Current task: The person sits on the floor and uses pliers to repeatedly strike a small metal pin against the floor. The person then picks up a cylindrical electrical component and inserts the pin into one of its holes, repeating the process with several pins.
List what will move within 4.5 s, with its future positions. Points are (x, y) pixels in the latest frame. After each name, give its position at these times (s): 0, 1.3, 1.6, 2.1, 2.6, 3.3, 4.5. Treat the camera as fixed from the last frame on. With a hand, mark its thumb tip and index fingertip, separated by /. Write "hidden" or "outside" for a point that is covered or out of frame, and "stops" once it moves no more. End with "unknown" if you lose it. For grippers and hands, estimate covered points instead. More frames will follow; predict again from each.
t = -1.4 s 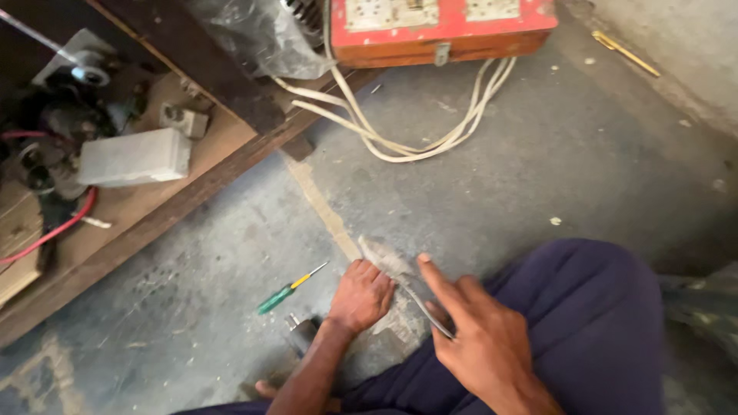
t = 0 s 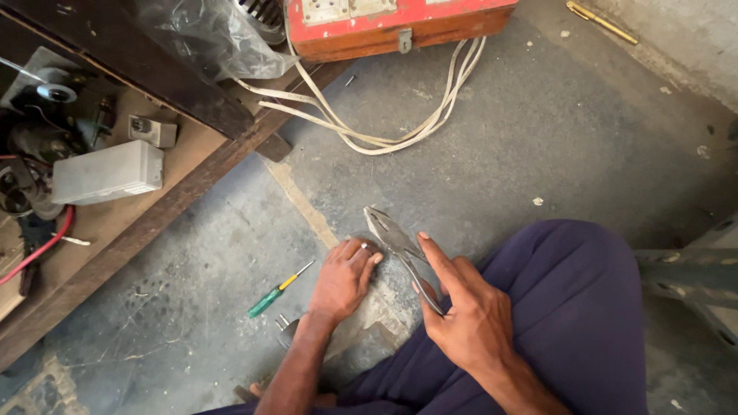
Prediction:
metal pliers: (400, 249) (391, 257) (382, 264) (396, 252) (461, 261) (380, 263) (386, 264)
thin metal pin: (363, 246) (377, 257) (373, 255) (366, 252) (375, 256) hidden hidden
left hand: (378, 260)/(373, 255) (381, 267)/(376, 264) (378, 271)/(377, 264) (378, 267)/(372, 266) (383, 273)/(378, 270) (380, 271)/(374, 268) (381, 271)/(370, 277)
right hand: (422, 295)/(423, 234) (418, 295)/(419, 249) (416, 306)/(398, 246) (418, 298)/(418, 239) (444, 287)/(475, 247) (416, 316)/(402, 247) (413, 309)/(407, 247)

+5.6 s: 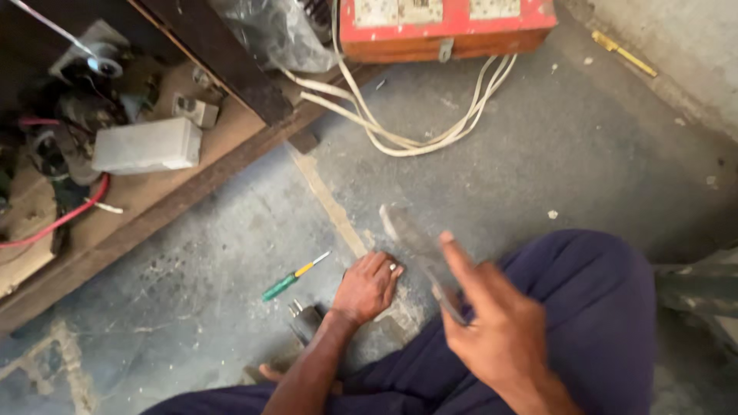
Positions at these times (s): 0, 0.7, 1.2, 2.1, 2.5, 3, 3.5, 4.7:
metal pliers: (422, 254) (438, 247) (447, 244) (436, 246) (439, 247) (499, 242) (467, 203) (397, 224)
cylindrical metal motor: hidden (386, 255) (391, 255) (380, 243) (393, 254) (393, 255) (391, 254) (266, 354)
thin metal pin: (392, 267) (376, 248) (384, 256) (379, 231) (399, 257) (398, 249) (411, 234) hidden
left hand: (399, 272)/(395, 271) (394, 262)/(388, 263) (401, 268)/(398, 267) (396, 251)/(386, 254) (405, 265)/(397, 260) (403, 268)/(396, 263) (401, 279)/(390, 232) (285, 394)/(271, 314)
right hand: (448, 298)/(452, 245) (445, 287)/(462, 238) (446, 283)/(468, 235) (442, 286)/(460, 238) (444, 285)/(464, 236) (478, 279)/(521, 238) (444, 241)/(467, 219) (391, 287)/(386, 246)

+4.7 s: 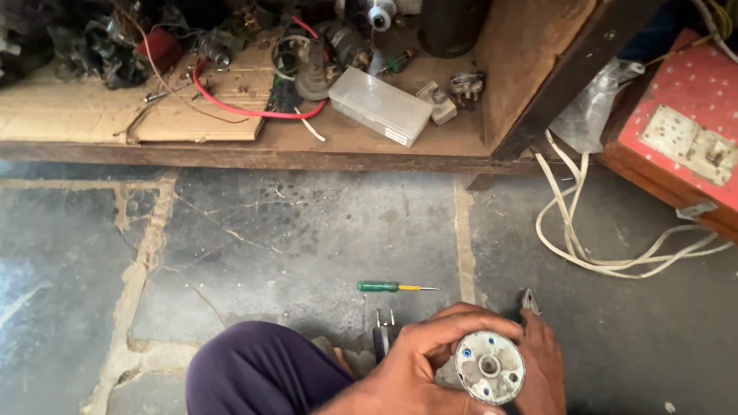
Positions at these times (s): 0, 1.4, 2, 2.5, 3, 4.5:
metal pliers: (530, 304) hidden (518, 347) (518, 347) (518, 347) (528, 352)
cylindrical metal motor: (489, 367) (488, 357) (466, 312) (482, 305) (499, 311) (515, 322)
thin metal pin: hidden hidden (555, 338) (550, 340) (553, 339) (523, 316)
left hand: outside/(512, 337) (476, 391)/(510, 330) (481, 344)/(473, 302) (489, 331)/(494, 293) (493, 330)/(507, 294) (518, 327)/(518, 320)
right hand: (487, 353)/(507, 315) (493, 326)/(499, 313) (556, 330)/(556, 310) (560, 360)/(559, 339) (558, 352)/(561, 344) (526, 369)/(559, 349)

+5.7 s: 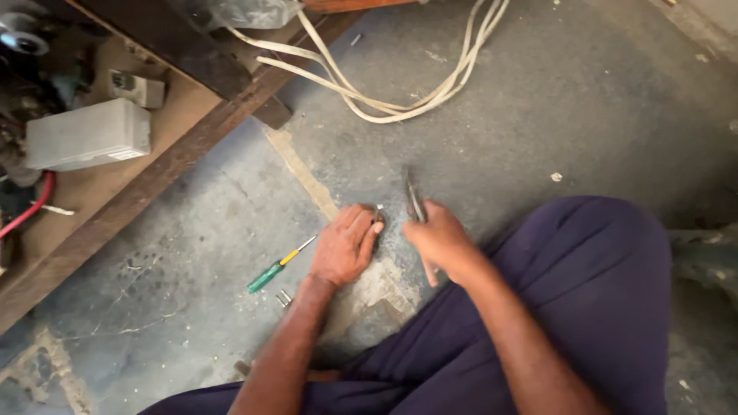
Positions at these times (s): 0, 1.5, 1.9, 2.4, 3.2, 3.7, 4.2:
metal pliers: (416, 211) (428, 189) (416, 191) (500, 208) (393, 221) (396, 228) (407, 202)
right hand: (410, 230)/(412, 223) (428, 240)/(448, 174) (419, 244)/(433, 179) (425, 246)/(468, 182) (410, 265)/(400, 199) (415, 277)/(404, 204) (414, 253)/(428, 188)

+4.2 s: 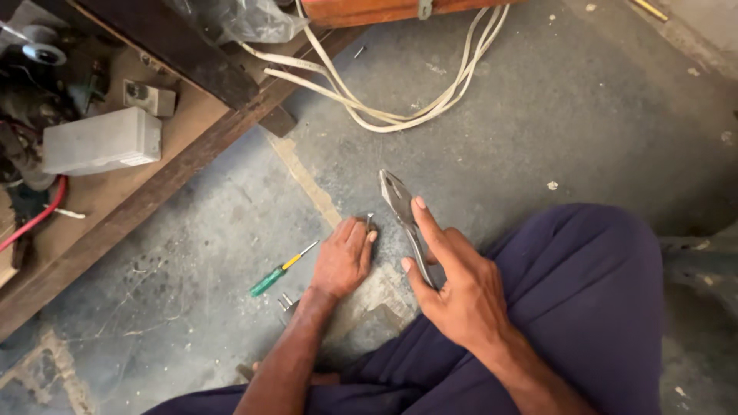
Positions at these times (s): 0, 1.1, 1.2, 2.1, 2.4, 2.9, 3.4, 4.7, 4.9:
metal pliers: (405, 216) (406, 218) (406, 216) (420, 221) (380, 237) (397, 231) (417, 212) (415, 209) (407, 216)
thin metal pin: (369, 219) (351, 222) (351, 222) (370, 232) (367, 228) (361, 222) (366, 214) (362, 218) (360, 225)
right hand: (412, 265)/(424, 202) (406, 266)/(419, 201) (406, 265)/(422, 199) (410, 260)/(445, 201) (400, 279)/(391, 218) (402, 271)/(406, 207) (412, 256)/(434, 189) (419, 261)/(424, 201) (414, 258)/(420, 194)

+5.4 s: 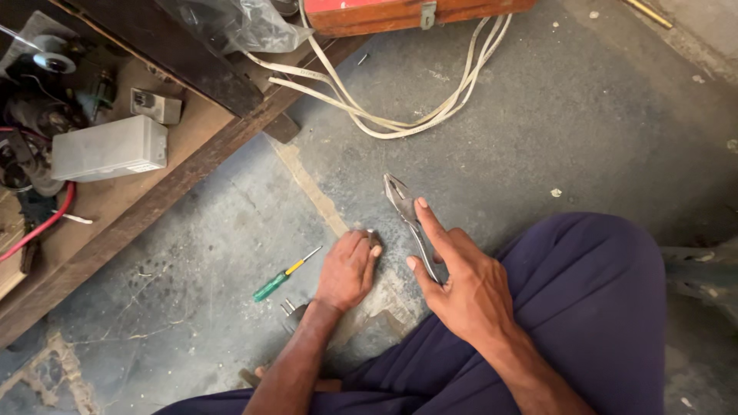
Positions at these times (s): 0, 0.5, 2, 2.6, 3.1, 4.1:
metal pliers: (409, 217) (389, 251) (414, 216) (453, 234) (456, 246) (396, 250)
thin metal pin: (369, 234) hidden (374, 234) (383, 237) (386, 239) (380, 245)
right hand: (411, 263)/(420, 201) (402, 298)/(393, 231) (410, 260)/(431, 196) (419, 271)/(452, 213) (417, 271)/(443, 213) (407, 281)/(417, 226)

